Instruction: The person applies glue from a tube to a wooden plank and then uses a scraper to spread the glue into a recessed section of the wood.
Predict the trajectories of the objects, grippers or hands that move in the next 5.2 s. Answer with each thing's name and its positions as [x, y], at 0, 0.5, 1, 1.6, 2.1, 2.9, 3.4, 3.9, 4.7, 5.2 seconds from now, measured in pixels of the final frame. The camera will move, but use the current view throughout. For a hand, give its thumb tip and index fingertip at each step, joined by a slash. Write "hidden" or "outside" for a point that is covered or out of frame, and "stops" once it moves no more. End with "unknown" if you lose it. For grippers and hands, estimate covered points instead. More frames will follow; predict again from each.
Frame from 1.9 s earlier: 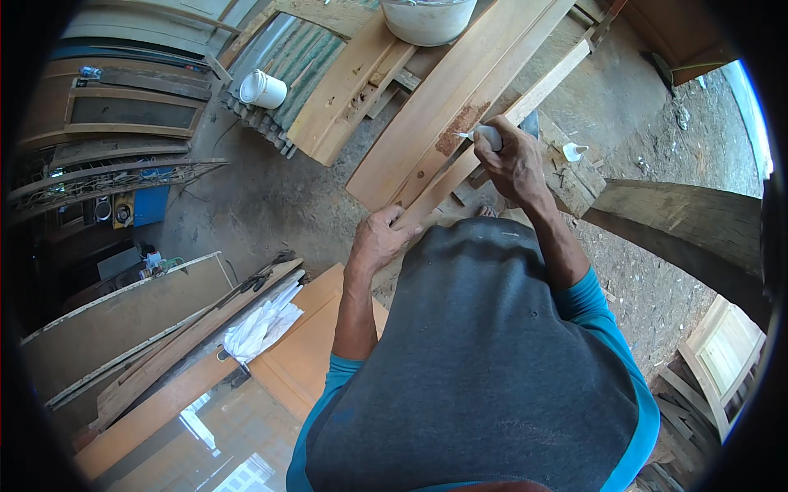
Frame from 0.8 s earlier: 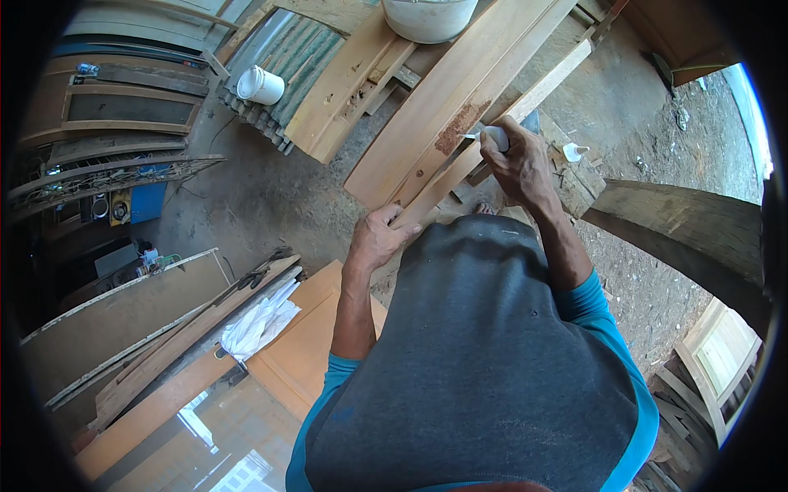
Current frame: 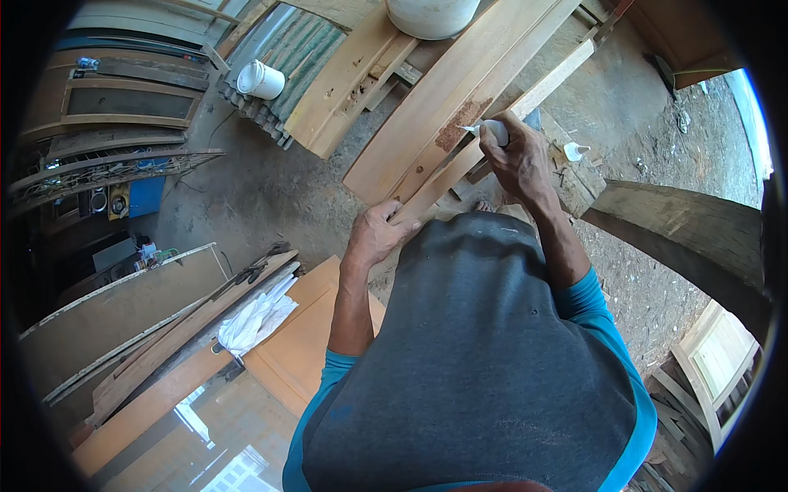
small white glue bottle with long nozzle: [492, 130] [505, 126] [502, 123] [518, 118] [514, 115] [507, 112] [503, 112] [504, 113] [511, 110] [513, 112]
right hand: [482, 132]/[490, 128] [492, 126]/[500, 126] [491, 122]/[498, 122] [505, 114]/[512, 118] [503, 110]/[511, 114] [495, 107]/[504, 113] [492, 109]/[498, 111] [493, 110]/[499, 111] [502, 106]/[508, 108] [500, 109]/[507, 108]

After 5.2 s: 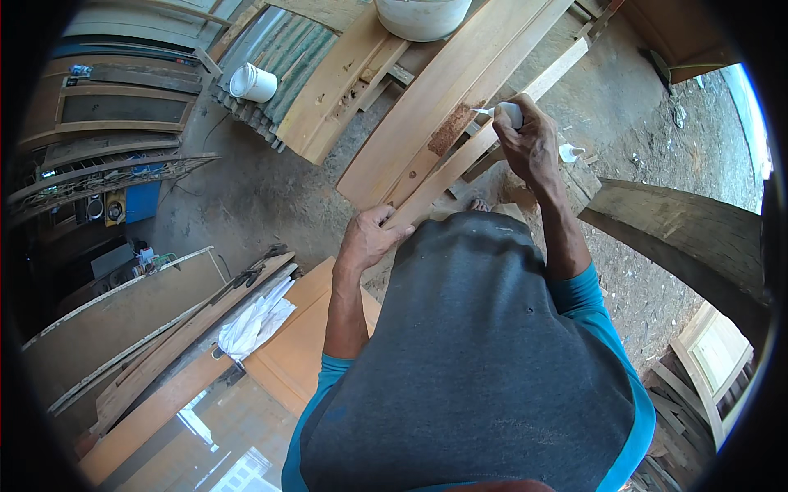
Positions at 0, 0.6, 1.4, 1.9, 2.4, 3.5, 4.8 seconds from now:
small white glue bottle with long nozzle: [507, 114] [510, 116] [504, 121] [499, 125] [497, 127] [498, 126] [503, 121]
right hand: [493, 112]/[501, 111] [499, 112]/[506, 114] [495, 116]/[502, 121] [487, 126]/[492, 124] [486, 127]/[491, 124] [487, 123]/[494, 124] [490, 120]/[498, 118]

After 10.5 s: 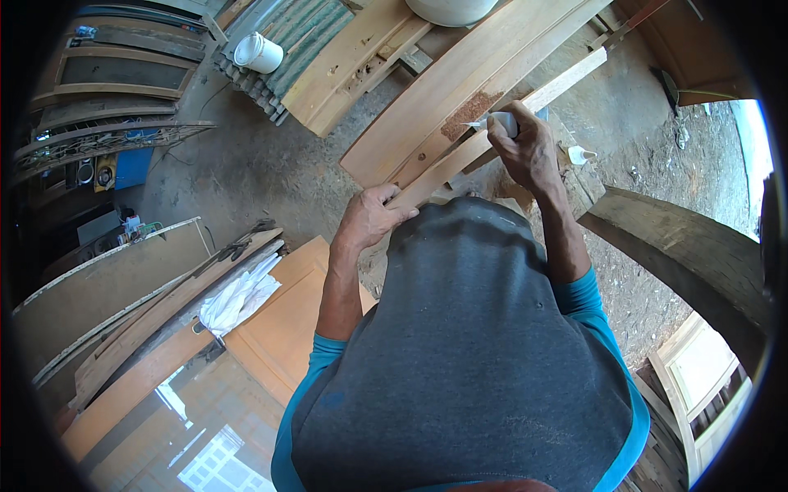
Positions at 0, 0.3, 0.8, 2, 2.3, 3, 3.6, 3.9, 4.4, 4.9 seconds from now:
small white glue bottle with long nozzle: [501, 124] [498, 125] [489, 129] [507, 112] [512, 111] [513, 111] [514, 110] [519, 106] [534, 106] [534, 106]
right hand: [491, 123]/[496, 122] [486, 124]/[491, 122] [480, 126]/[487, 124] [495, 111]/[502, 107] [500, 109]/[506, 106] [502, 109]/[508, 106] [503, 107]/[510, 106] [506, 104]/[511, 98] [521, 99]/[526, 102] [522, 100]/[528, 103]

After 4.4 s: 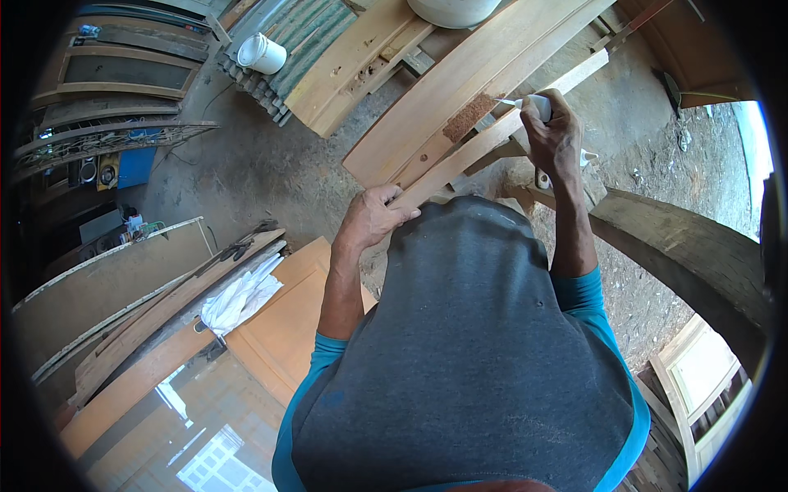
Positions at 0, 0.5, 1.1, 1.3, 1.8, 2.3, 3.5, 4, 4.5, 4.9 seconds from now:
small white glue bottle with long nozzle: [536, 107] [536, 107] [541, 106] [542, 106] [530, 115] [510, 119] [525, 122] [513, 129] [502, 137] [517, 127]
right hand: [523, 100]/[528, 103] [524, 101]/[530, 105] [529, 99]/[535, 103] [529, 98]/[537, 104] [518, 109]/[522, 113] [499, 116]/[504, 117] [513, 118]/[516, 119] [501, 126]/[506, 126] [493, 135]/[496, 132] [506, 124]/[509, 126]

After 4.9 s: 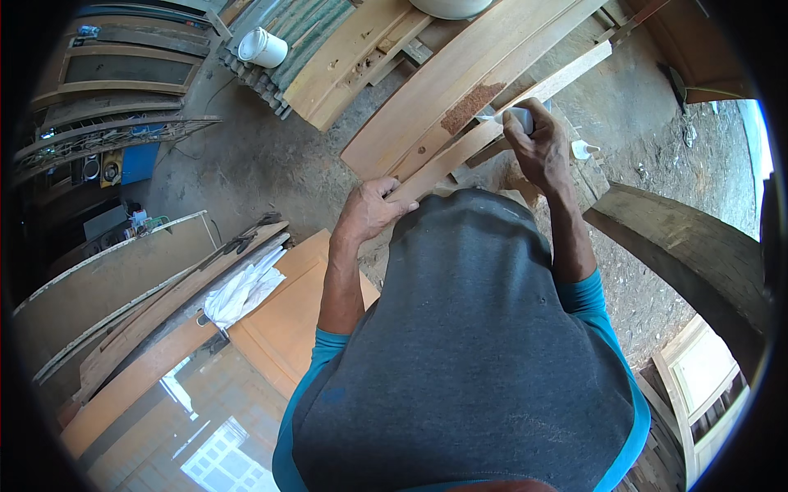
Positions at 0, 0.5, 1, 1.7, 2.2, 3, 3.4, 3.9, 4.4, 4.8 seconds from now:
small white glue bottle with long nozzle: [517, 119] [521, 117] [528, 112] [537, 108] [550, 101] [623, 161] [599, 184] [593, 199] [598, 199] [589, 178]
left hand: [413, 207]/[401, 201] [413, 206]/[401, 198] [411, 206]/[400, 200] [414, 207]/[401, 198] [413, 206]/[398, 199] [428, 216]/[408, 201] [427, 222]/[408, 189] [412, 230]/[404, 205] stops
right hand: [505, 116]/[509, 117] [510, 111]/[513, 114] [516, 108]/[518, 110] [525, 101]/[530, 105] [547, 95]/[541, 98] [622, 170]/[621, 148] [593, 194]/[600, 182] [594, 209]/[594, 192] [593, 209]/[599, 198] [583, 189]/[590, 183]

